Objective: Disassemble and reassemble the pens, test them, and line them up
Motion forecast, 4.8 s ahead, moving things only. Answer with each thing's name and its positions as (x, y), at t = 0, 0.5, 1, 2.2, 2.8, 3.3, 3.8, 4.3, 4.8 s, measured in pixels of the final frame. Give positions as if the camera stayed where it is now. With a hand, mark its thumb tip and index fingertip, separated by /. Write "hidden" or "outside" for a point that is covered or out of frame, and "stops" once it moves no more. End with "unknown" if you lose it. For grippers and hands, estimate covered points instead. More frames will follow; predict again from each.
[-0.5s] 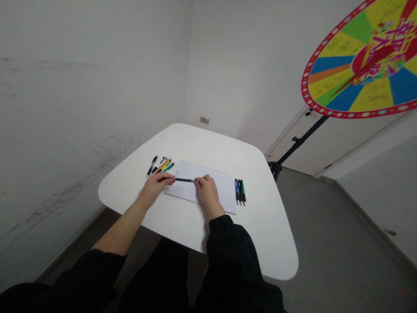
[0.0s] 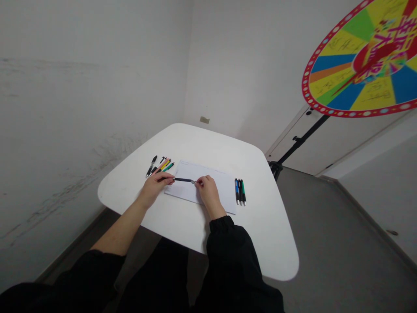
right hand: (197, 184)/(195, 184) (201, 177)/(201, 178) (198, 179)/(198, 179) (195, 181)/(193, 184) (198, 177)/(196, 177) (192, 183)/(188, 182) (195, 186)/(189, 182) (198, 185)/(195, 184) (200, 178)/(201, 178)

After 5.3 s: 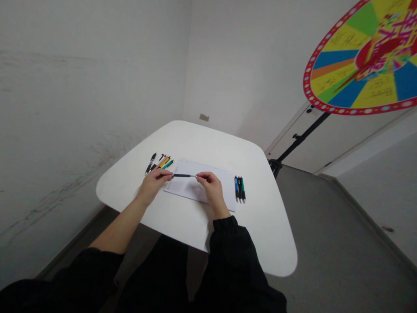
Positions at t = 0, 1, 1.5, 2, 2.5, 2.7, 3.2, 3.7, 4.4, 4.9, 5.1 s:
right hand: (197, 177)/(198, 176) (195, 178)/(194, 177) (194, 177)/(195, 180) (194, 179)/(194, 183) (201, 175)/(193, 177) (192, 180)/(191, 176) (194, 180)/(193, 189) (192, 181)/(191, 181) (191, 182)/(189, 185) (194, 180)/(191, 181) (194, 181)/(192, 183)

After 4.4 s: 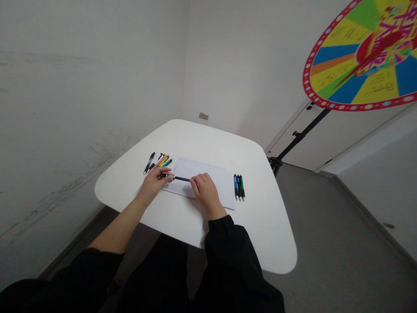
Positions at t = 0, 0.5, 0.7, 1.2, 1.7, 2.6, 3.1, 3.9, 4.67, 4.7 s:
black click pen: (179, 178) (178, 177) (178, 178) (178, 179) (180, 182) (199, 179) stops
right hand: (189, 181)/(188, 184) (193, 179)/(190, 180) (193, 179)/(191, 182) (192, 180)/(192, 189) (184, 185)/(184, 181) (196, 179)/(206, 161) (197, 177)/(213, 160) stops

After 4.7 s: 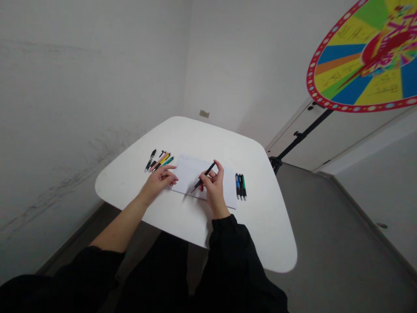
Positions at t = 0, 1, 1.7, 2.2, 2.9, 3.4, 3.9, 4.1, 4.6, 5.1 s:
black click pen: (204, 177) (209, 153) (203, 153) stops
left hand: (176, 176)/(175, 169) (179, 184)/(187, 180) (188, 178)/(191, 173) (191, 172)/(194, 167) stops
right hand: (201, 175)/(215, 161) (197, 151)/(198, 153) (195, 155)/(195, 159) stops

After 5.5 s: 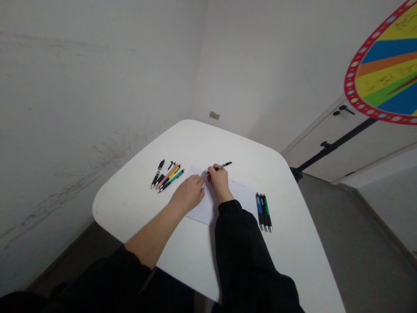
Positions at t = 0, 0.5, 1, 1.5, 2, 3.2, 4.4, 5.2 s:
black click pen: (219, 168) (218, 169) (218, 169) (218, 168) (219, 168) (224, 167) (247, 186) (243, 186)
right hand: (210, 169)/(210, 173) (209, 169)/(209, 174) (209, 169)/(210, 173) (210, 169)/(210, 174) (211, 169)/(211, 173) (214, 164)/(215, 172) (238, 186)/(259, 173) (235, 187)/(249, 172)

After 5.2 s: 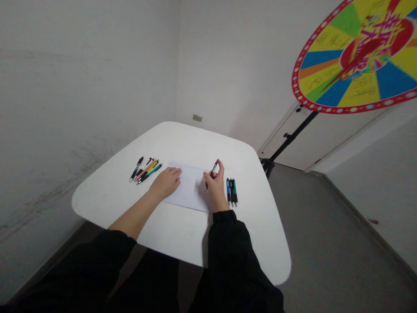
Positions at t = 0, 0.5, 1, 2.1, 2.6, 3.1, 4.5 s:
black click pen: (212, 172) (213, 173) (244, 186) (239, 192) (238, 192) (238, 192) hidden
black and silver grip pen: (137, 169) (137, 169) (137, 169) (137, 169) (137, 169) (137, 169) (160, 177)
left hand: (179, 178)/(183, 172) (179, 178)/(183, 172) (179, 178)/(183, 173) (179, 178)/(183, 173) (170, 172)/(176, 171) (137, 160)/(134, 162) (165, 177)/(162, 176)
right hand: (205, 173)/(218, 160) (209, 175)/(216, 162) (242, 184)/(244, 181) (238, 185)/(236, 188) (242, 184)/(237, 190) (243, 185)/(238, 189) (231, 182)/(226, 181)

